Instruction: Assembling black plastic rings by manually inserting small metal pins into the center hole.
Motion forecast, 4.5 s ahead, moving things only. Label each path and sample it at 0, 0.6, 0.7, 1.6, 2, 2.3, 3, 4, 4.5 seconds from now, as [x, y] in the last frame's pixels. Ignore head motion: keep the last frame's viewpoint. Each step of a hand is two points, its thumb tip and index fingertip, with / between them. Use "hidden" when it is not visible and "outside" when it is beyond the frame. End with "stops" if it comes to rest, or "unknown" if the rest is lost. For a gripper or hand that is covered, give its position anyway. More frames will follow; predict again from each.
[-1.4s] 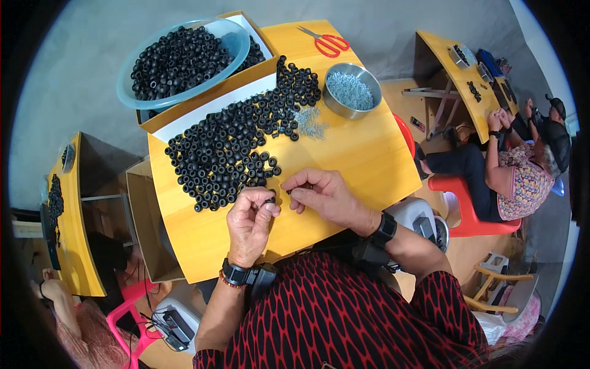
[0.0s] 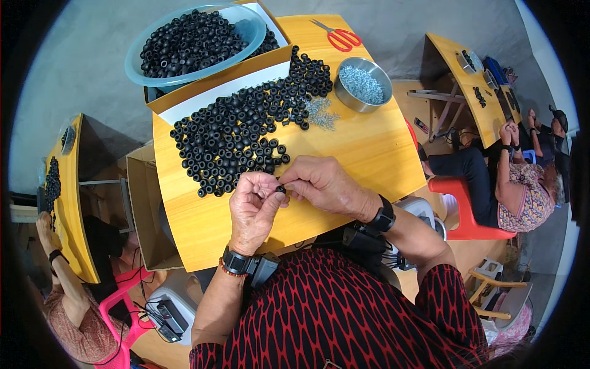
left hand: [281, 194]/[272, 180] [282, 194]/[272, 179] [280, 193]/[271, 178] [281, 193]/[266, 173] [280, 194]/[267, 175] [281, 194]/[266, 174] [280, 193]/[264, 175] [282, 200]/[283, 193] [285, 197]/[282, 197]
right hand: [291, 183]/[284, 180] [285, 189]/[280, 184] [286, 189]/[283, 187] [283, 189]/[280, 183] [282, 192]/[280, 188] [289, 191]/[285, 187] [286, 204]/[283, 191] [290, 204]/[293, 189] [291, 203]/[291, 193]

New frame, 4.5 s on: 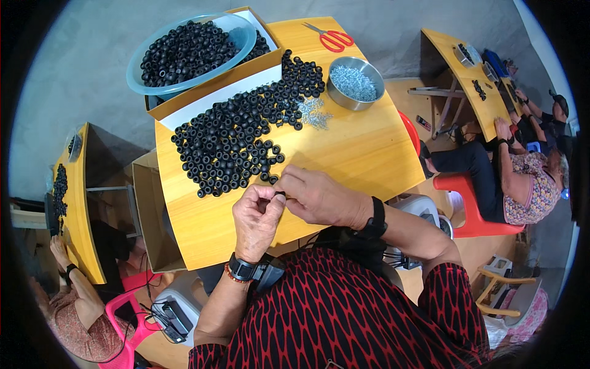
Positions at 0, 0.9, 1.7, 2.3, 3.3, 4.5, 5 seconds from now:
right hand: [286, 201]/[286, 191] [285, 200]/[289, 190] [284, 204]/[277, 188] [281, 199]/[283, 192] [283, 185]/[277, 184] [278, 191]/[273, 187] [278, 192]/[272, 188]

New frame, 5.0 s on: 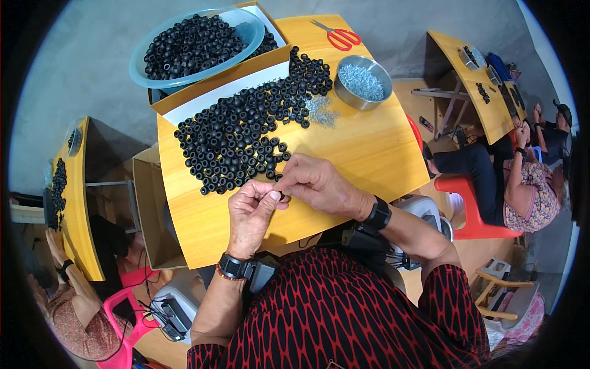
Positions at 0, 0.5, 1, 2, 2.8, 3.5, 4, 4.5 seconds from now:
black plastic ring: [279, 193] [281, 190] [283, 188] hidden hidden [286, 203] [279, 201] [281, 201]
left hand: [276, 191]/[277, 190] [276, 188]/[278, 187] [280, 190]/[283, 188] [278, 188]/[280, 195] [282, 196]/[283, 207] [278, 203]/[281, 198] stops
right hand: [284, 191]/[278, 186] [282, 202]/[290, 190] [286, 204]/[295, 191] [283, 203]/[295, 189] [286, 212]/[296, 200] [288, 215]/[298, 201] [298, 208]/[298, 203] [290, 202]/[284, 192]

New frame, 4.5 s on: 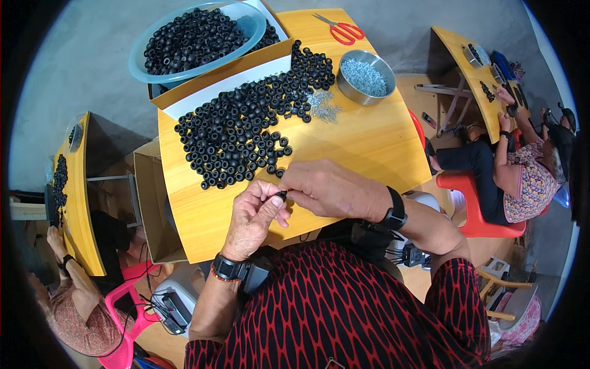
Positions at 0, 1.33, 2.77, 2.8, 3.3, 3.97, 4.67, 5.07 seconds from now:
black plastic ring: [281, 196] [274, 202] hidden hidden [247, 198] hidden hidden hidden
black plastic ring: [279, 173] [279, 173] [279, 173] [279, 173] [279, 173] [284, 175] [300, 193] [296, 194]
left hand: [279, 197]/[280, 193] [273, 205]/[268, 200] [278, 206]/[280, 197] [278, 206]/[280, 197] [244, 196]/[245, 202] [152, 206]/[147, 202] [300, 198]/[293, 197] [299, 200]/[292, 197]
right hand: [291, 197]/[285, 187] [286, 204]/[281, 200] [296, 194]/[298, 205] [296, 194]/[298, 206] [307, 189]/[309, 197] [287, 182]/[289, 171] [332, 151]/[333, 143] [328, 133]/[328, 127]

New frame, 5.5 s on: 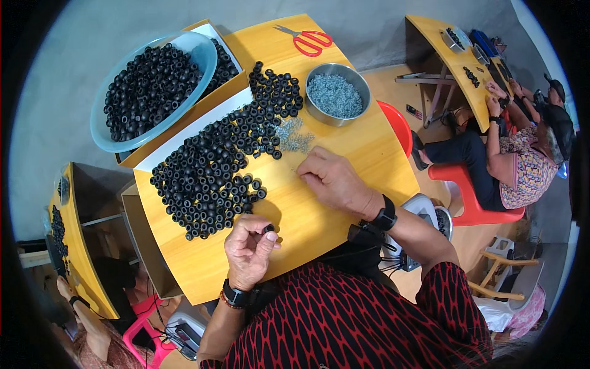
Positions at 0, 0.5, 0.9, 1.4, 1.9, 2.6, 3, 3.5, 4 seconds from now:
black plastic ring: [268, 229] [265, 223] [265, 222] [263, 222] stops
small metal pin: [299, 176] [293, 181] [266, 220] hidden hidden hidden hidden hidden hidden
small black plastic insert: hidden hidden hidden hidden hidden [285, 198] [275, 209] [265, 215] [264, 215]
left hand: [273, 232]/[267, 226] [267, 228]/[262, 220] [266, 227]/[263, 219] [259, 225]/[257, 218] stops
right hand: [307, 176]/[304, 170] [298, 185]/[298, 179] [280, 224]/[274, 218] [271, 235]/[253, 227] [267, 166]/[266, 159] [294, 201]/[292, 195] [280, 210]/[272, 205] [270, 216]/[264, 209] [270, 219]/[266, 212]

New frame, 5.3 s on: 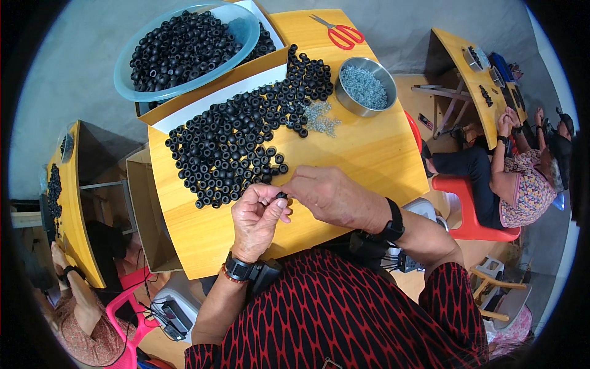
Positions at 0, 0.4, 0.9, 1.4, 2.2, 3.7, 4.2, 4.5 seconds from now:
left hand: [282, 199]/[279, 195] [282, 198]/[279, 194] [282, 198]/[282, 196] [278, 200]/[282, 201] [278, 201]/[282, 203] stops
right hand: [295, 199]/[287, 192] [295, 198]/[286, 192] [300, 208]/[294, 200] [291, 214]/[288, 195] [284, 217]/[292, 204] [295, 212]/[302, 202] [291, 217]/[301, 204] [288, 215]/[302, 202]

